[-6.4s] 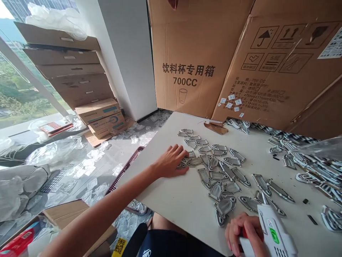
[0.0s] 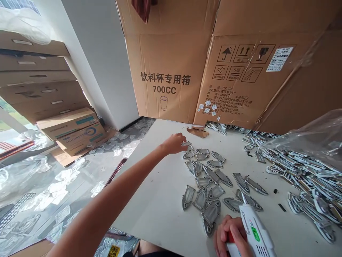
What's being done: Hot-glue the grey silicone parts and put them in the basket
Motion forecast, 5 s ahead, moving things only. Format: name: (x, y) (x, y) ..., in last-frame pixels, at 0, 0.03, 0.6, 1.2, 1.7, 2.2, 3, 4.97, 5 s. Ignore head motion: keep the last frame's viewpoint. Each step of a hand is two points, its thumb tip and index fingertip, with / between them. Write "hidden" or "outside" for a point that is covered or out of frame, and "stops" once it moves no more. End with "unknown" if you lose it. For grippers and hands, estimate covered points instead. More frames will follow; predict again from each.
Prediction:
white hot glue gun: (254, 233) (253, 232) (256, 231) (260, 231) (260, 231) (261, 233) (264, 238) hidden hidden
bunch of grey silicone parts: (185, 143) (186, 145) (184, 139) (193, 153) (204, 164) (205, 156) (194, 189) hidden hidden
left hand: (186, 147)/(186, 144) (187, 148)/(188, 145) (188, 143)/(187, 136) (195, 157)/(194, 150) (208, 171)/(205, 161) (202, 168)/(208, 159) (199, 198)/(196, 182) (106, 178)/(108, 179) (105, 177)/(108, 179)

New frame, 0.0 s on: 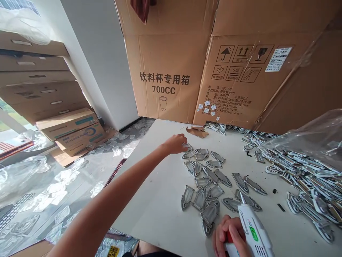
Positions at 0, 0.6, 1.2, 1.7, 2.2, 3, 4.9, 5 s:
white hot glue gun: (252, 232) (255, 232) (258, 232) (258, 232) (259, 234) (262, 238) hidden hidden
bunch of grey silicone parts: (185, 146) (183, 139) (193, 153) (204, 164) (204, 156) (193, 189) hidden hidden
left hand: (186, 149)/(187, 145) (188, 143)/(186, 136) (195, 157)/(194, 150) (207, 171)/(204, 161) (201, 168)/(207, 159) (198, 198)/(195, 183) (105, 178)/(107, 180) (105, 177)/(107, 179)

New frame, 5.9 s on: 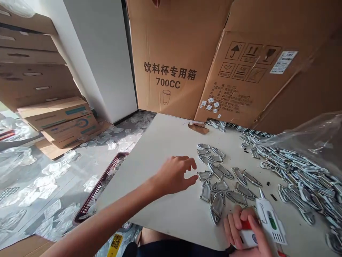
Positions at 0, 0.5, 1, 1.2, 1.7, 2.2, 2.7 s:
white hot glue gun: hidden (276, 221) (298, 233) (312, 244) outside outside outside
grey silicone part: (206, 191) (206, 191) (214, 194) (217, 194) hidden hidden hidden
bunch of grey silicone parts: (217, 207) (217, 207) (217, 207) (217, 207) (218, 200) (219, 193) (248, 221)
left hand: (196, 176)/(195, 172) (212, 175)/(208, 166) (216, 188)/(209, 181) (215, 186)/(211, 181) (230, 209)/(227, 196) (222, 201)/(220, 193) (243, 221)/(245, 217)

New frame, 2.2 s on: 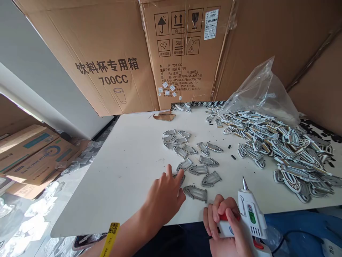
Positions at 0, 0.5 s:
bunch of grey silicone parts: (179, 178) (204, 195)
left hand: (178, 186)/(179, 178) (195, 198)/(198, 193)

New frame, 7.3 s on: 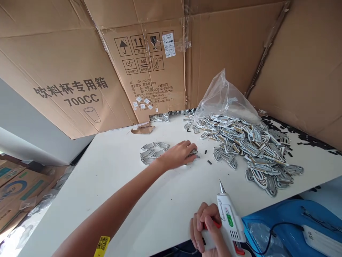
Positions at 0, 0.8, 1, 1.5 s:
bunch of grey silicone parts: (192, 153) (182, 163) (182, 163) (171, 164)
left hand: (196, 159)/(196, 155) (180, 171)/(188, 163) (179, 169)/(187, 161) (170, 170)/(176, 162)

